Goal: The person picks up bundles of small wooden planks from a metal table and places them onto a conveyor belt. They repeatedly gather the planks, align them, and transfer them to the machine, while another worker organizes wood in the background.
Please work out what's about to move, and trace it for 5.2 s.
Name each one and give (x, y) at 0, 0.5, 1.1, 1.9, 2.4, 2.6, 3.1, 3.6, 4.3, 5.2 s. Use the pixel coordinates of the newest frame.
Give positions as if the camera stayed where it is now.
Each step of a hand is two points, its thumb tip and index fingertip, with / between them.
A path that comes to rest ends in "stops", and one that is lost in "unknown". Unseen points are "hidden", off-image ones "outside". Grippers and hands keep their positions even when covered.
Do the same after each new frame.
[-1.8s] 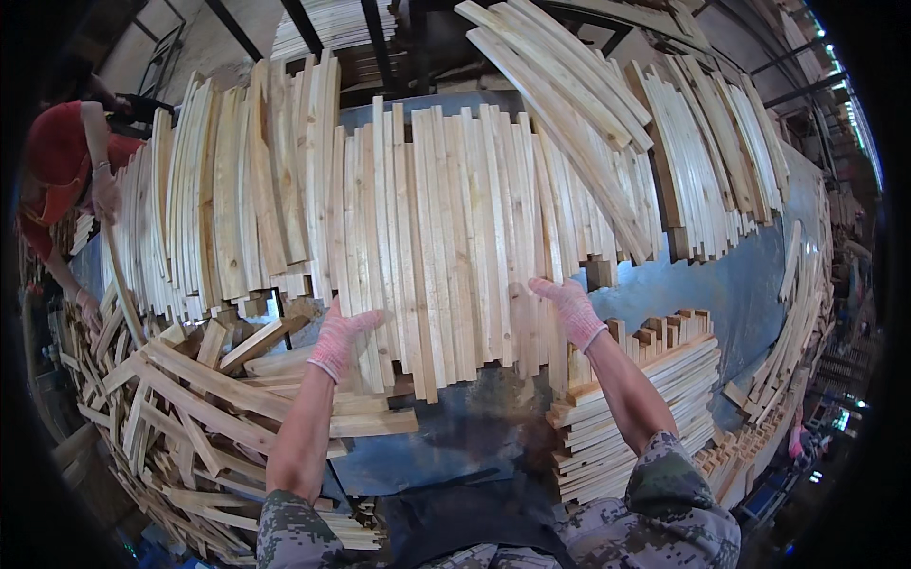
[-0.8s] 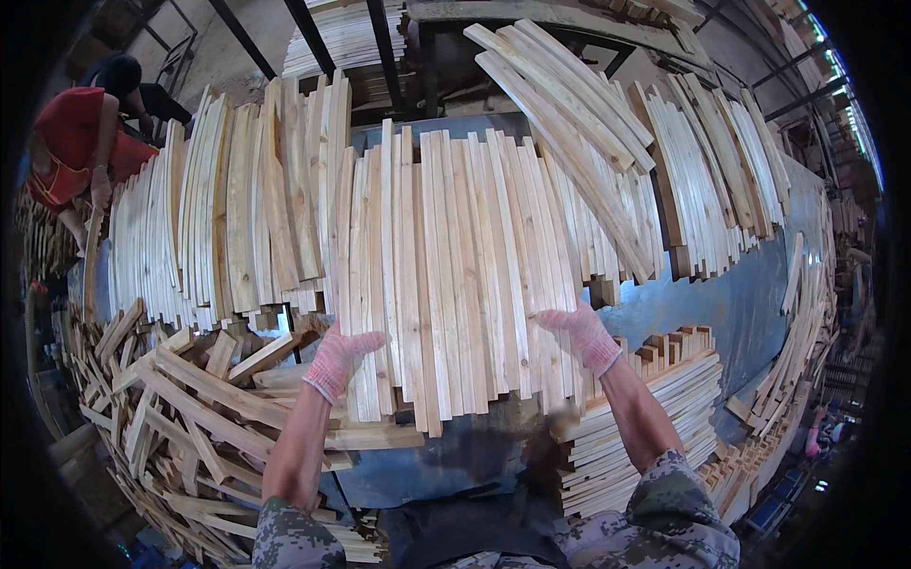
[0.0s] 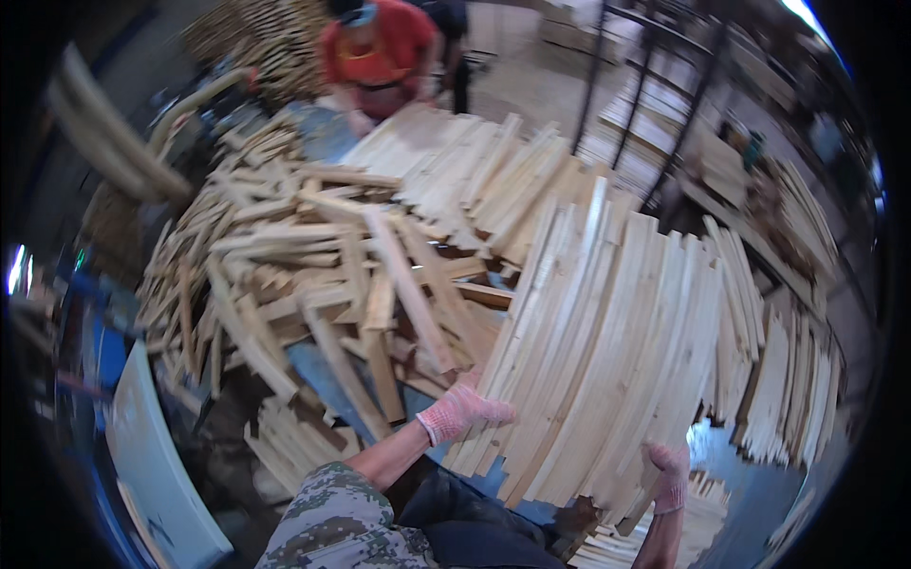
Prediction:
bundle of aligned wooden planks: (605, 356) (376, 424) (190, 531) (152, 511) (137, 522) (133, 530) (127, 539) (127, 534) hidden hidden
small bunch of wooden strips: (142, 523) (142, 523) (142, 523) (142, 523) (126, 529) (122, 537) hidden hidden hidden hidden
left hand: (515, 415)/(512, 377) (337, 533)/(308, 485) outside (145, 538)/(144, 536) (134, 541)/(130, 539) (131, 545)/(126, 544) unknown
right hand: (656, 451)/(661, 425) (522, 485)/(520, 434) (220, 551)/(219, 526) (161, 524)/(161, 506) (137, 537)/(136, 522) (132, 542)/(131, 529) (127, 547)/(133, 539) unknown

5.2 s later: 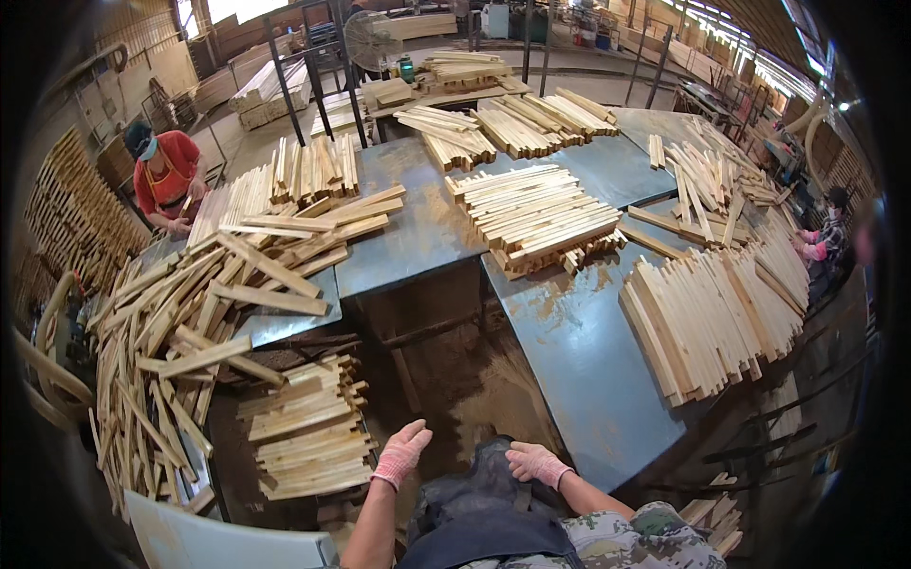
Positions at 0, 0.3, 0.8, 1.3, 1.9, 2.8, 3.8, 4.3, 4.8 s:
plank bundle with diagonal boards on top: (448, 135) (448, 135) (448, 135) (448, 135) (446, 134) (440, 143) (370, 114) (254, 220) (240, 518)
left hand: (429, 435)/(423, 425) (431, 387)/(427, 387) (385, 307)/(387, 312) (392, 220)/(394, 229) (444, 165)/(430, 170) (424, 152)/(414, 155) (373, 133)/(347, 142) (284, 240)/(250, 264) (304, 527)/(299, 561)
right hand: (507, 454)/(507, 448) (482, 371)/(481, 372) (419, 256)/(420, 260) (443, 172)/(451, 176) (486, 155)/(500, 157) (459, 152)/(473, 163) (411, 131)/(417, 130) (314, 195)/(315, 189) (257, 461)/(247, 448)

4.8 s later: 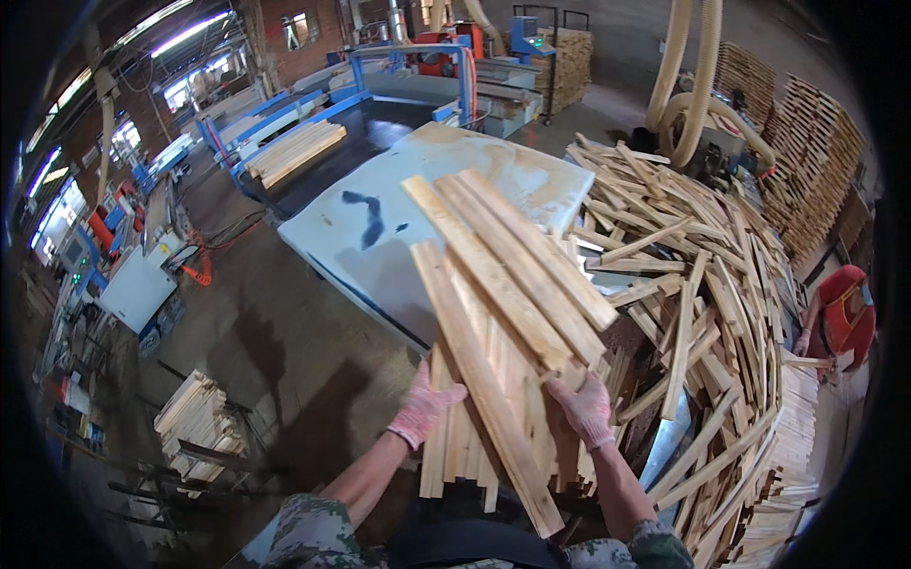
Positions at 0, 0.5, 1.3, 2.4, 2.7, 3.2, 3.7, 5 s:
plank bundle with diagonal boards on top: (501, 341) (402, 277) (357, 185) (366, 186) (360, 180) (352, 171) (349, 175) (349, 178)
left hand: (462, 390)/(442, 351) (379, 296)/(374, 285) (362, 191)/(350, 178) (385, 171)/(381, 166) (382, 178)/(384, 184) (356, 177)/(364, 186) (351, 183)/(358, 192) (342, 178)/(348, 185)
right hand: (547, 387)/(568, 375) (438, 309)/(476, 315) (368, 213)/(389, 224) (390, 199)/(415, 181) (368, 198)/(396, 184) (351, 196)/(382, 189) (347, 193)/(378, 189) (351, 175)/(379, 173)

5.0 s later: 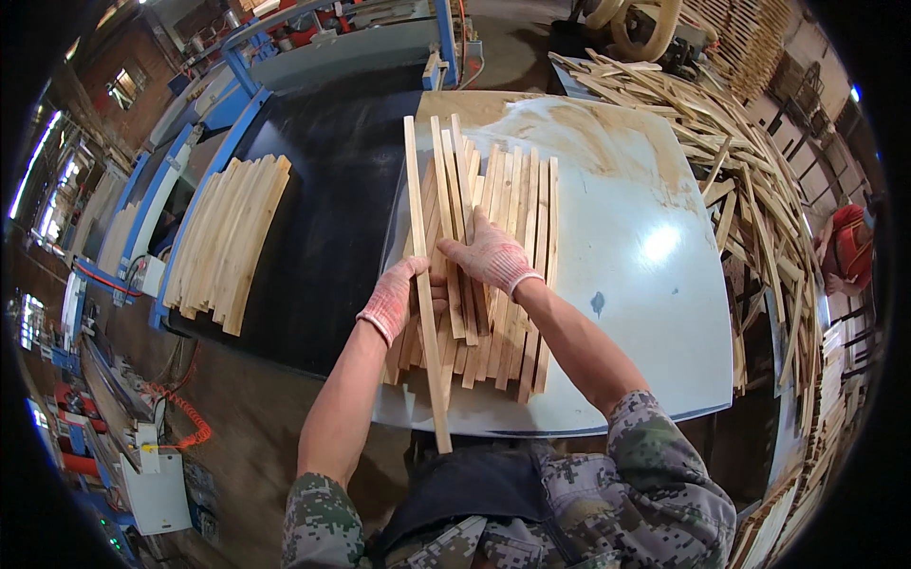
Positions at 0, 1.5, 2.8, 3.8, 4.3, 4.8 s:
plank bundle with diagonal boards on top: (477, 263) (317, 242) hidden hidden hidden hidden
single wooden plank: hidden (358, 225) outside outside outside outside
left hand: (425, 258)/(435, 263) (297, 274)/(280, 245) (544, 517)/(554, 511) (569, 507)/(566, 497) (562, 549)/(562, 536) (556, 547)/(554, 535)
right hand: (445, 245)/(479, 215) (366, 271)/(393, 222) outside outside outside outside

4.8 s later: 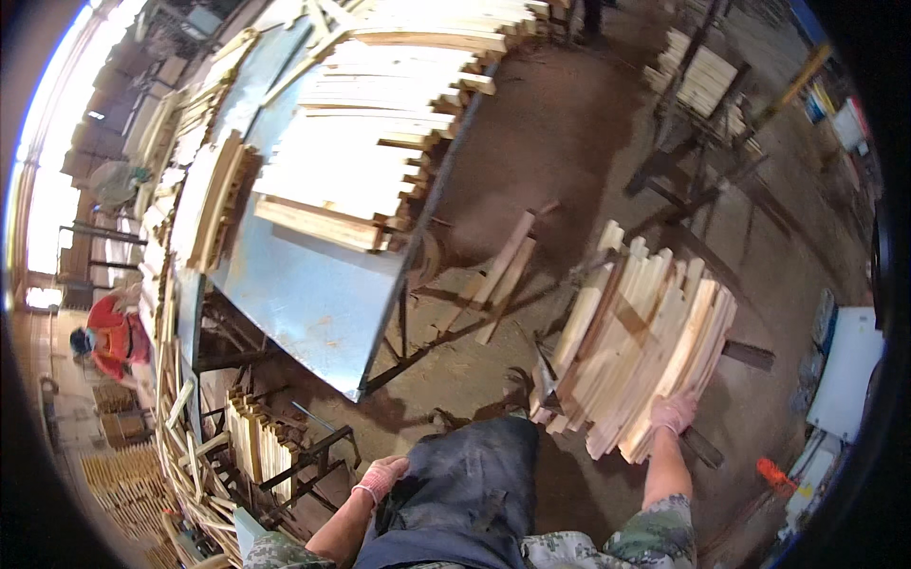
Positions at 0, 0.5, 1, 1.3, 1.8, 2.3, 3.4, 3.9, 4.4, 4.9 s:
single wooden plank: (680, 367) (701, 332) (717, 312) (714, 313) (705, 295) hidden hidden hidden hidden hidden
bundle of aligned wooden planks: (346, 178) (346, 178) (346, 178) (346, 178) (346, 178) (350, 153) (334, 166) (330, 164) (369, 208) (317, 213)
left hand: (405, 462)/(409, 462) (418, 438)/(420, 438) (442, 424)/(443, 426) (438, 424)/(441, 423) (352, 296)/(360, 294) (339, 235)/(325, 243) (281, 241)/(290, 248) (279, 217)/(288, 220) (323, 261)/(330, 265) (284, 289)/(289, 289)
right hand: (658, 395)/(696, 377) (680, 370)/(719, 348) (698, 346)/(724, 317) (699, 349)/(726, 317) (596, 216)/(617, 186) (487, 106)/(485, 64) (405, 150)/(416, 120) (379, 109)/(388, 93) (446, 172)/(453, 171) (396, 154)/(400, 150)

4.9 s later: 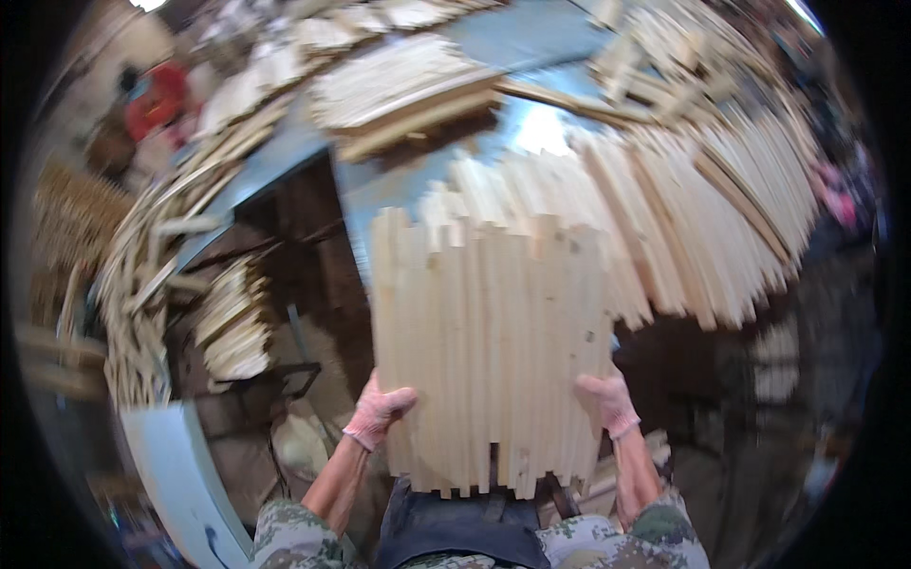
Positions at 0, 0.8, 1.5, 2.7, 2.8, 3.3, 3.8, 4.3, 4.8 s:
bundle of aligned wooden planks: (491, 356) (222, 508) (215, 535) (215, 512) (215, 526) (205, 536) (218, 562) outside (216, 566)
left hand: (415, 393)/(406, 367) (237, 552)/(233, 534) (234, 568)/outside outside outside unknown
right hand: (582, 382)/(581, 355) (231, 473)/(230, 455) (190, 505)/(190, 496) (186, 493)/(170, 472) (190, 512)/(167, 491) (233, 552)/(208, 541) outside (238, 564)/(216, 545) (214, 509)/(208, 489)

